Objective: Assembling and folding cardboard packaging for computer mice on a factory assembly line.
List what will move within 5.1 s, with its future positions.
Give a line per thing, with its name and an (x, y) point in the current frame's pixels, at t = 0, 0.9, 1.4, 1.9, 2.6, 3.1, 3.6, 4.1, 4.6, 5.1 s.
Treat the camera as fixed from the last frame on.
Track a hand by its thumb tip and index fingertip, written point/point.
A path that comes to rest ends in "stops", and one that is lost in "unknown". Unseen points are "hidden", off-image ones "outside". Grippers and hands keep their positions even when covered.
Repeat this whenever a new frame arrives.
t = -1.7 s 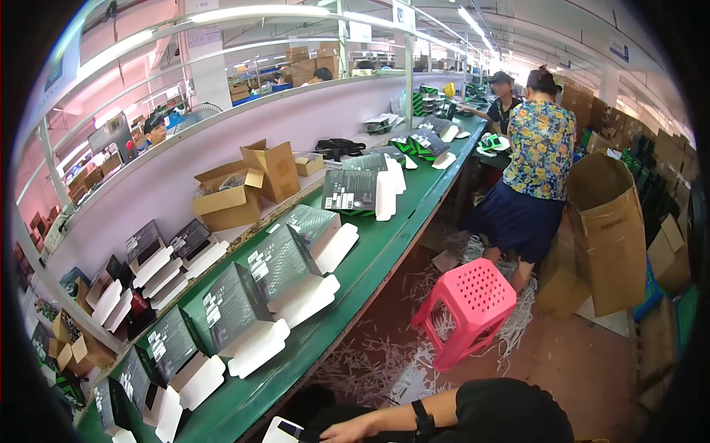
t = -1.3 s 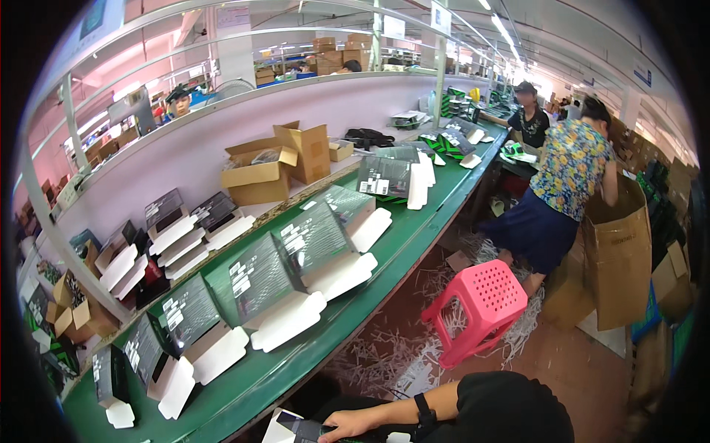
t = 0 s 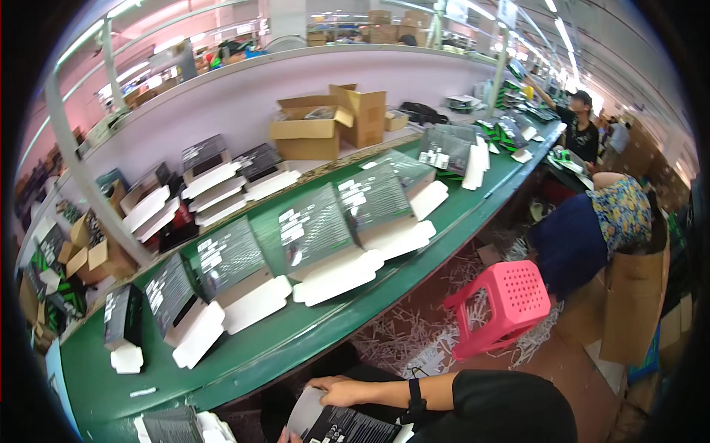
black and green mouse box: (344, 424) (358, 440) (362, 439) (361, 440) (366, 442) (366, 440) (363, 439) (295, 306) (291, 250) (291, 250)
black and green mouse box: (177, 427) (177, 427) (177, 427) (177, 427) (177, 427) (177, 427) (177, 427) (177, 427) outside outside
small metal hand tool: hidden (338, 392) (343, 392) (343, 395) (357, 398) (354, 402) (362, 391) hidden hidden hidden
left hand: (293, 434)/(288, 429) outside/(316, 439) (315, 442)/(312, 435) outside/(320, 442) outside outside/(321, 442) outside outside outside outside
right hand: (321, 402)/(308, 391) (333, 405)/(328, 411) (330, 409)/(329, 407) (331, 413)/(328, 413) (343, 419)/(338, 417) (340, 419)/(336, 415) (348, 411)/(339, 404) (326, 277)/(320, 269) outside outside

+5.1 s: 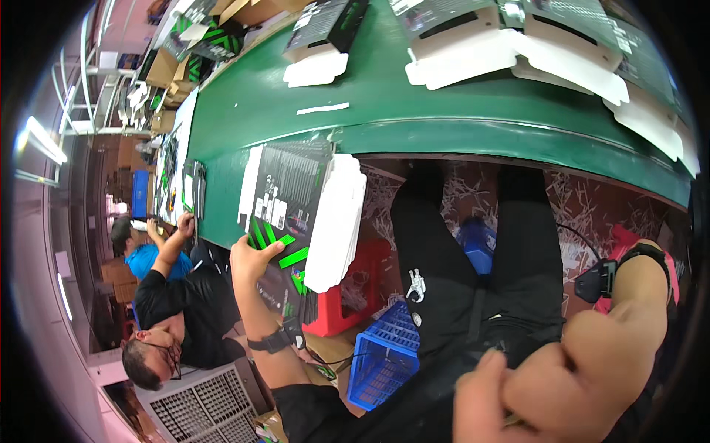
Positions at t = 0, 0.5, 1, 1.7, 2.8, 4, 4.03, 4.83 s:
black and green mouse box: (294, 221) (328, 254) (462, 309) (464, 269) (420, 267) (413, 257) (411, 256) (405, 257)
small metal hand tool: hidden hidden hidden (523, 251) (450, 204) (470, 222) (472, 219) (460, 187)
left hand: (274, 252)/(252, 249) (283, 281)/(252, 286) (471, 290)/(477, 269) (396, 226)/(414, 207) (469, 257)/(462, 267) (460, 253)/(451, 260) (460, 253)/(450, 260) (451, 255)/(445, 260)
right hand: (457, 381)/(490, 362) (468, 309)/(481, 280) (479, 267)/(493, 256) (511, 253)/(531, 236) (449, 209)/(470, 197) (467, 217)/(481, 213) (471, 213)/(484, 211) (460, 184)/(469, 181)

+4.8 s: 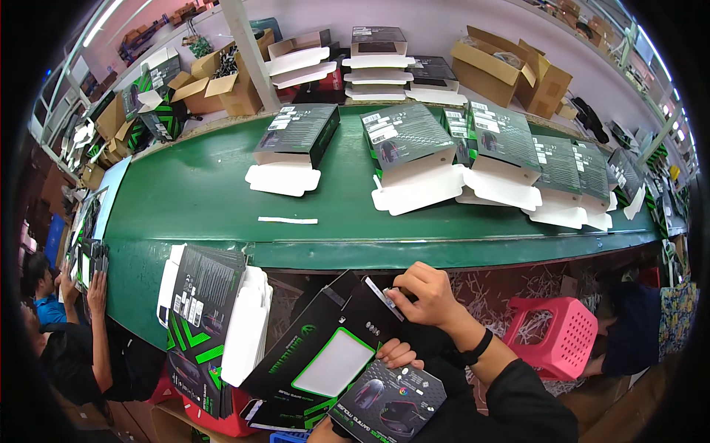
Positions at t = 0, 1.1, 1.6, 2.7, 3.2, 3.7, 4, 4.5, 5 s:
black and green mouse box: (336, 360) (381, 357) (353, 353) (335, 303) (365, 300) (328, 339) (327, 344) (319, 346) (340, 346)
small metal hand tool: (390, 292) hidden (420, 298) hidden hidden hidden (345, 308) (328, 308) hidden
left hand: (383, 353)/(377, 358) (311, 333)/(326, 327) (310, 339)/(314, 331) (305, 354)/(300, 334) (307, 333)/(307, 319) (264, 329)/(257, 314) (272, 323)/(261, 307) (265, 314)/(252, 296) (283, 317)/(281, 321)
right hand: (391, 290)/(398, 287) (379, 318)/(383, 313) (406, 296)/(416, 286) (345, 338)/(349, 334) (353, 329)/(374, 316) (338, 331)/(344, 293) (334, 322)/(342, 303) (317, 314)/(320, 306) (322, 307)/(329, 305)

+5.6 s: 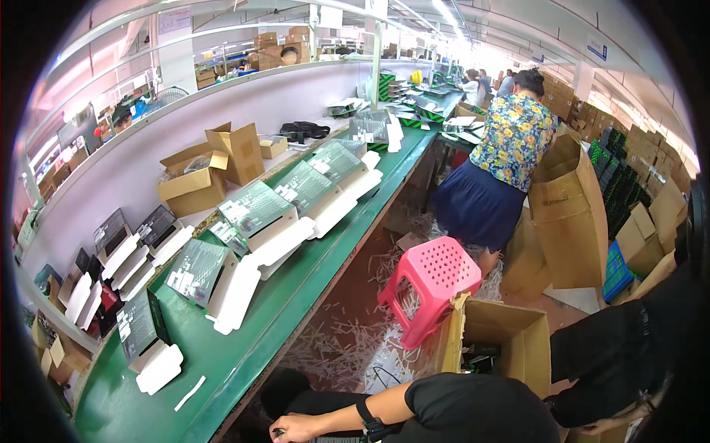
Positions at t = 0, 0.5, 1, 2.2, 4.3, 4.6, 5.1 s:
black and green mouse box: (327, 440) hidden hidden outside hidden hidden hidden
small metal hand tool: hidden hidden hidden hidden (350, 395) (355, 429) (359, 411)
right hand: (275, 442)/(278, 442) outside (274, 441)/outside outside (350, 406)/(353, 385) (360, 431)/(354, 421) (364, 418)/(357, 407)

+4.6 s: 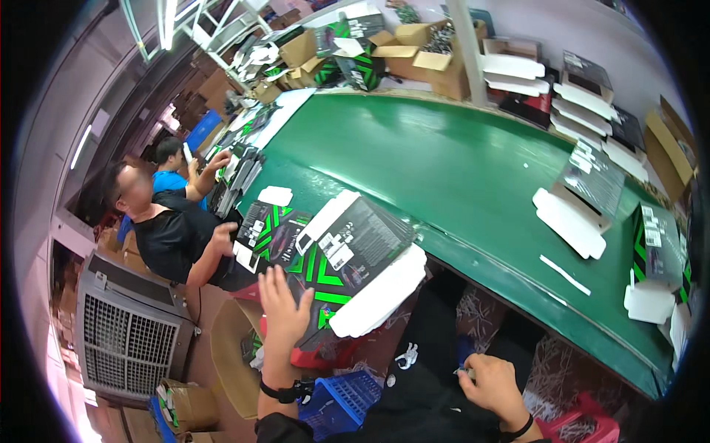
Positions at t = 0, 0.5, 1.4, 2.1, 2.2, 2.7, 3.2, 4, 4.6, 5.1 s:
black and green mouse box: (349, 266) (354, 264) (488, 395) (483, 392) (504, 377) (471, 349) (468, 352) (503, 330) (455, 326) (457, 321)
small metal hand tool: (464, 370) (478, 373) hidden hidden hidden (555, 336) (565, 322) (553, 321) (545, 320) (543, 308)
left hand: (309, 292)/(276, 267) (320, 263)/(298, 256) (496, 379)/(518, 375) (505, 377)/(515, 367) (501, 350)/(517, 337) (506, 344)/(491, 352) (509, 355)/(497, 358) (573, 402)/(565, 397) (497, 348)/(482, 353) (491, 356)/(479, 354)
right hand: (461, 374)/(471, 370) (471, 376)/(481, 372) (532, 377)/(540, 376) (520, 382)/(535, 384) (532, 382)/(553, 384) (557, 333)/(566, 334) (558, 320)/(573, 325) (508, 344)/(526, 350) (543, 322)/(551, 325) (542, 311)/(550, 312)

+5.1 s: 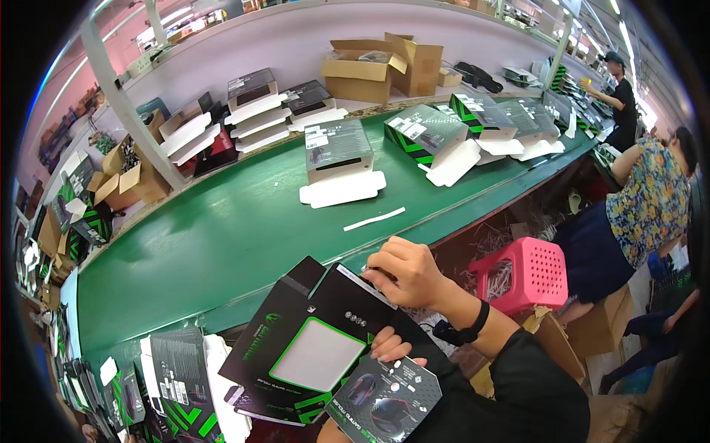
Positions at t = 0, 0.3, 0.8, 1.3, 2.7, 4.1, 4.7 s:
black and green mouse box: (324, 352) (325, 357) (317, 338) (371, 353) (338, 357) (349, 362) (359, 368)
small metal hand tool: (366, 269) (371, 283) (432, 291) (472, 294) (385, 339) (372, 323) (371, 320)
left hand: (379, 340)/(371, 350) (376, 344)/(371, 353) (365, 340)/(354, 348) (336, 329)/(339, 326) (329, 376)/(319, 363) (310, 360)/(300, 348) (319, 356)/(316, 351)
right hand: (368, 273)/(375, 266) (369, 290)/(380, 278) (363, 315)/(382, 311) (470, 297)/(472, 291) (378, 354)/(363, 348) (352, 336)/(349, 320) (348, 329)/(350, 324)

